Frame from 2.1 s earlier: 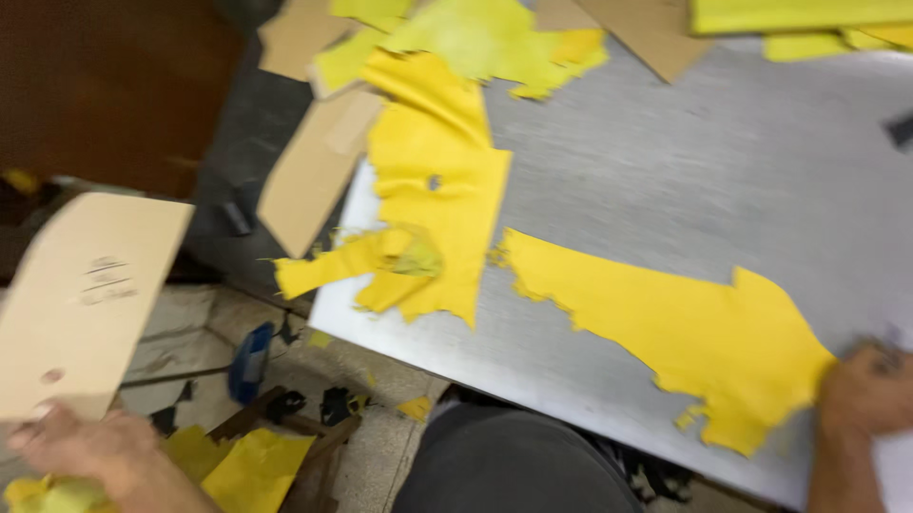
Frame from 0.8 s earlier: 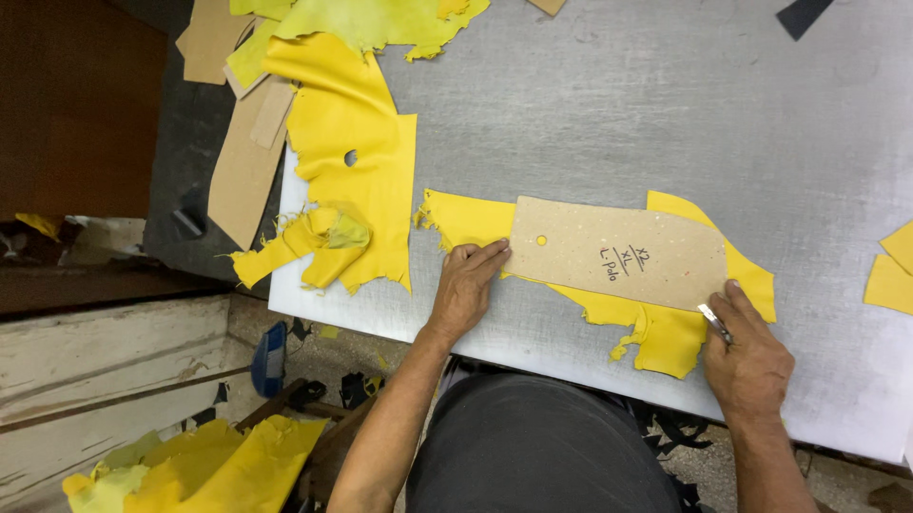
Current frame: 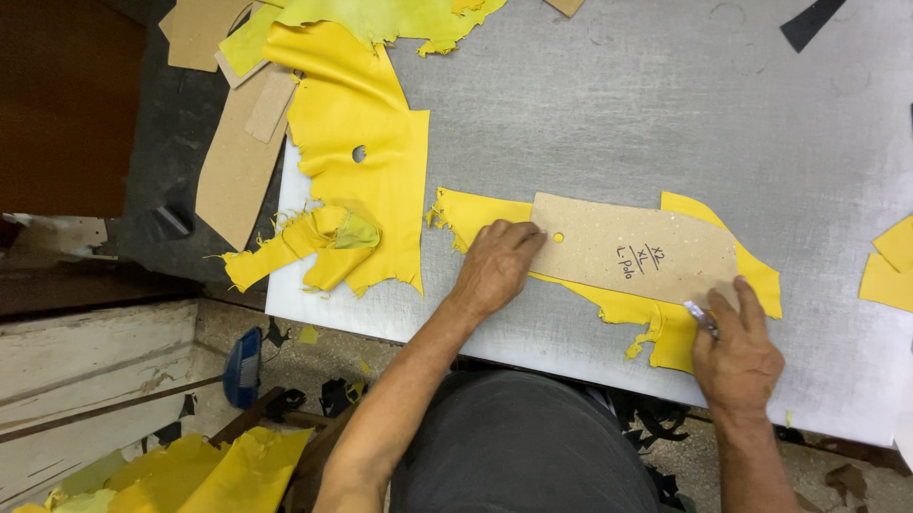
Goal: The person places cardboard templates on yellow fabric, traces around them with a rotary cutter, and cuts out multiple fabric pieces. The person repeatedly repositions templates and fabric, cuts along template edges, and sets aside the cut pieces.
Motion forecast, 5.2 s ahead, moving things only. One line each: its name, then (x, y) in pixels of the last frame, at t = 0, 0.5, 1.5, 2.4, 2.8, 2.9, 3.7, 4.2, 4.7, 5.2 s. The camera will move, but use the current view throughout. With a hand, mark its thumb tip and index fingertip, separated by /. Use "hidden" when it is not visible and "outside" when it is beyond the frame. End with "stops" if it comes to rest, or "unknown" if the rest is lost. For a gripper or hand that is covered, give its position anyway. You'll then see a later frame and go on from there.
cardboard template marked X2 XL: (633, 249) (641, 255) (641, 259) (631, 254) (630, 256) (629, 255) (625, 259) (620, 266) (627, 270) (633, 268)
metal cutting knife: (703, 319) (548, 307) (533, 308) (699, 334) (686, 346) (687, 347) (695, 345) (570, 207) (527, 216) (518, 184)
left hand: (529, 249)/(543, 232) (571, 241)/(609, 232) (572, 249)/(614, 239) (499, 259)/(520, 240) (527, 283)/(526, 263) (527, 282)/(526, 263) (522, 286)/(522, 266) (614, 329)/(592, 260) (612, 340)/(592, 265) (605, 334)/(585, 257)
right hand: (702, 310)/(714, 294) (573, 295)/(573, 279) (553, 294)/(543, 279) (693, 322)/(705, 301) (685, 340)/(696, 309) (683, 340)/(695, 310) (682, 338)/(692, 309) (567, 221)/(571, 198) (533, 218)/(539, 210) (530, 190)/(528, 180)

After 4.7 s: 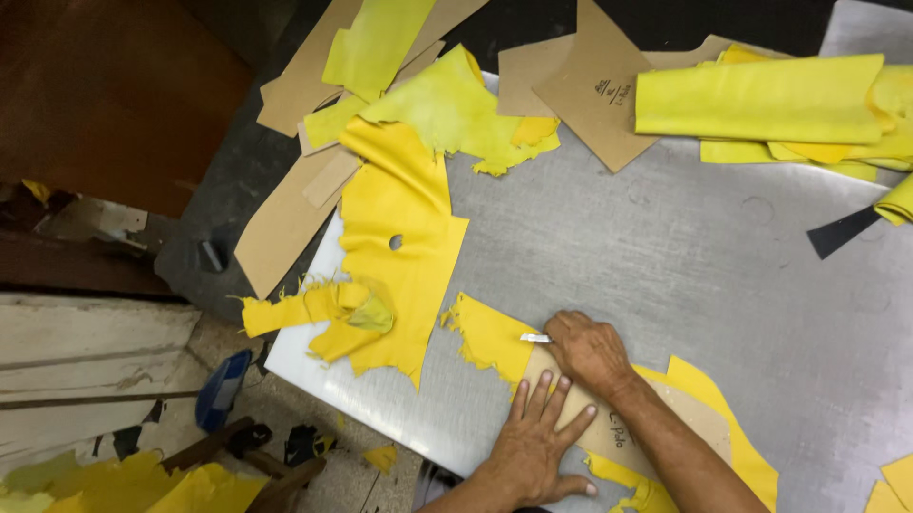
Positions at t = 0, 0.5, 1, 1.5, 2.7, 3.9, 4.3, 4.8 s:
metal cutting knife: (538, 338) (536, 308) outside (770, 499) (680, 398) (743, 416) (791, 432) (667, 382)
left hand: (596, 491)/(591, 405) (590, 482)/(586, 395) (596, 454)/(590, 393) (612, 435)/(593, 380) (623, 440)/(598, 376) (625, 450)/(606, 379) (628, 448)/(617, 379) (624, 452)/(615, 383)
right hand: (543, 342)/(551, 335) (546, 317)/(546, 307) (767, 504)/(784, 510) (761, 503)/(778, 497) (705, 430)/(694, 393) (764, 442)/(742, 405) (838, 466)/(811, 443) (712, 414)/(673, 377)

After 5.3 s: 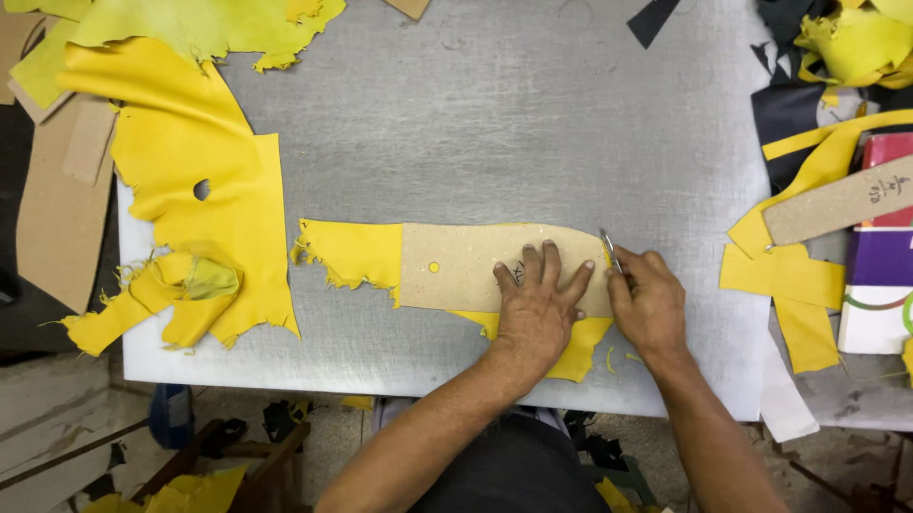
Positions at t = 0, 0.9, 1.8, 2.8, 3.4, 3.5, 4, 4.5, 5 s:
cardboard template marked X2 XL: (506, 269) (515, 279) (535, 281) (514, 277) (499, 269) (524, 254) (472, 272) (894, 233) hidden
metal cutting knife: (613, 254) (600, 403) (419, 341) (609, 328) (640, 329) (632, 331) (622, 331) (632, 322) (657, 315)
long yellow fabric piece: (506, 279) (506, 279) (506, 279) (506, 279) (506, 279) (506, 279) (470, 278) (831, 124) hidden
squarish ragged yellow fabric offcut: hidden hidden (330, 239) (330, 239) (330, 239) (330, 239) (330, 239) (330, 239) (349, 248)
small yellow fabric offcut: (612, 262) outside hidden hidden hidden hidden hidden hidden hidden
left hand: (585, 314)/(591, 261) (461, 268)/(483, 262) (491, 250)/(515, 256) (427, 266)/(491, 257) (458, 259)/(461, 233) (476, 234)/(474, 218) (425, 255)/(437, 215) (744, 162)/(771, 154) (325, 209)/(296, 191)
right hand: (612, 278)/(614, 256) (645, 414)/(604, 390) (417, 343)/(423, 319) (655, 351)/(607, 316) (652, 331)/(663, 310) (648, 332)/(655, 312) (636, 336)/(642, 320) (646, 328)/(650, 313) (654, 322)/(659, 318)

